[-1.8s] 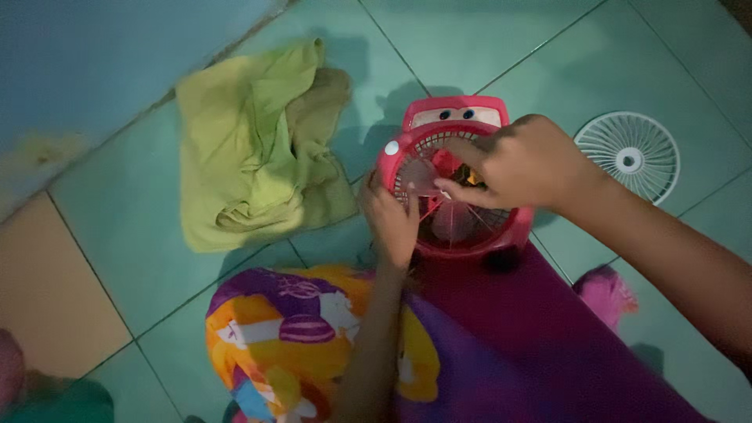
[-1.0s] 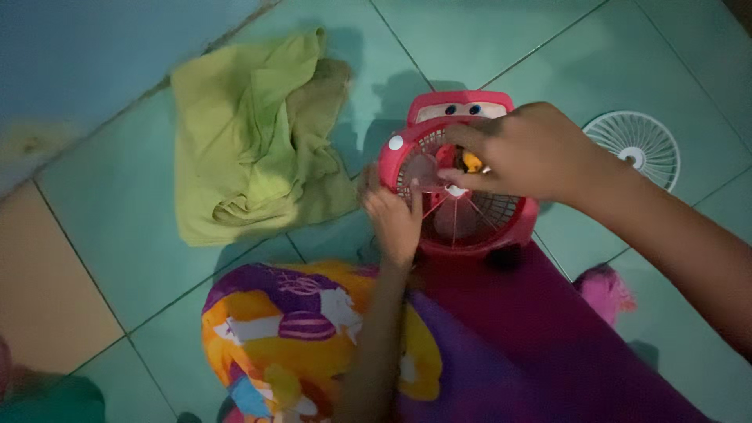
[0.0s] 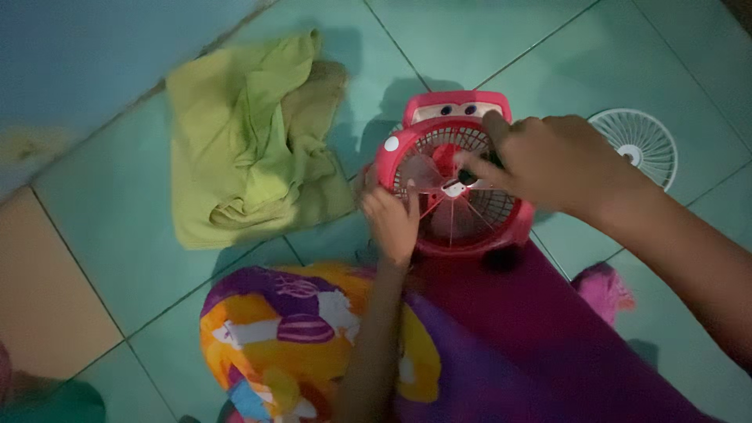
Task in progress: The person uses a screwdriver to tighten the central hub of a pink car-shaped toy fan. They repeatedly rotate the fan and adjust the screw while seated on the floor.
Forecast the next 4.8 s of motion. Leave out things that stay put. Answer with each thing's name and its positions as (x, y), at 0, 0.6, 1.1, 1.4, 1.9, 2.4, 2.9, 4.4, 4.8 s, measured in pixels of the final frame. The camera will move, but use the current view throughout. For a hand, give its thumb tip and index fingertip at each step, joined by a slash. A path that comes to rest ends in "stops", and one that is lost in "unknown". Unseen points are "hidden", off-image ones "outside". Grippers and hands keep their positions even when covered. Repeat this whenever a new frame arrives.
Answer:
right hand: (470, 170)/(502, 138) (475, 180)/(488, 142) (468, 182)/(485, 151) (483, 186)/(491, 142) (480, 176)/(527, 164) (486, 203)/(463, 151) (477, 204)/(467, 168) (456, 189)/(457, 136) (469, 168)/(486, 129)

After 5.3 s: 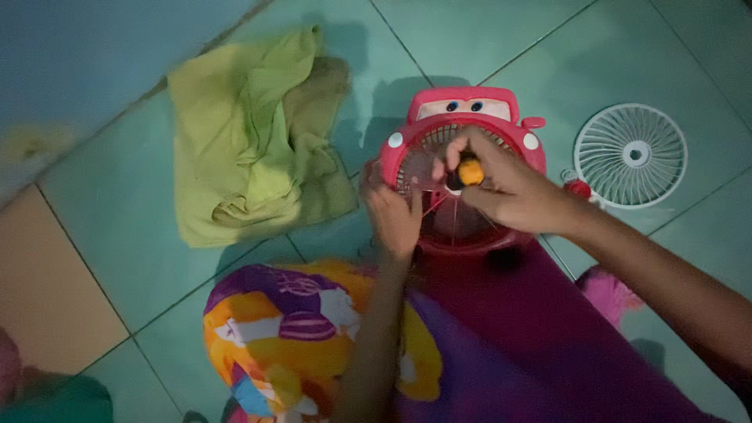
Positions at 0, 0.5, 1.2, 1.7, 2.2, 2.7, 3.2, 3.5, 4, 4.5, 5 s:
black and yellow screwdriver: (465, 174) (462, 175) (469, 165) (473, 153) (457, 153) (467, 148) (482, 147) (482, 151) (476, 146) (482, 156) (479, 145)
right hand: (459, 198)/(447, 169) (448, 197)/(457, 156) (464, 182)/(463, 150) (455, 170)/(456, 153) (465, 169)/(452, 143) (447, 168)/(453, 140) (470, 165)/(468, 142) (460, 164)/(467, 139) (500, 154)/(474, 126) (453, 164)/(469, 141) (475, 156)/(467, 125)

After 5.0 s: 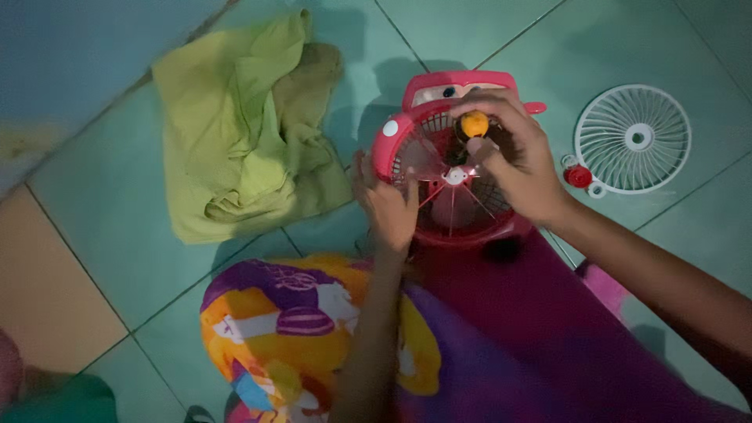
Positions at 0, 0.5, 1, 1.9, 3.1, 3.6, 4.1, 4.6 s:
black and yellow screwdriver: (470, 133) (481, 145) (478, 145) (482, 145) (457, 142) (483, 151) (480, 156) (472, 154)
right hand: (466, 145)/(457, 113) (478, 150)/(479, 122) (450, 148)/(487, 122) (458, 145)/(469, 134) (455, 156)/(447, 140) (454, 161)/(474, 126) (439, 158)/(459, 158) (446, 162)/(466, 133)

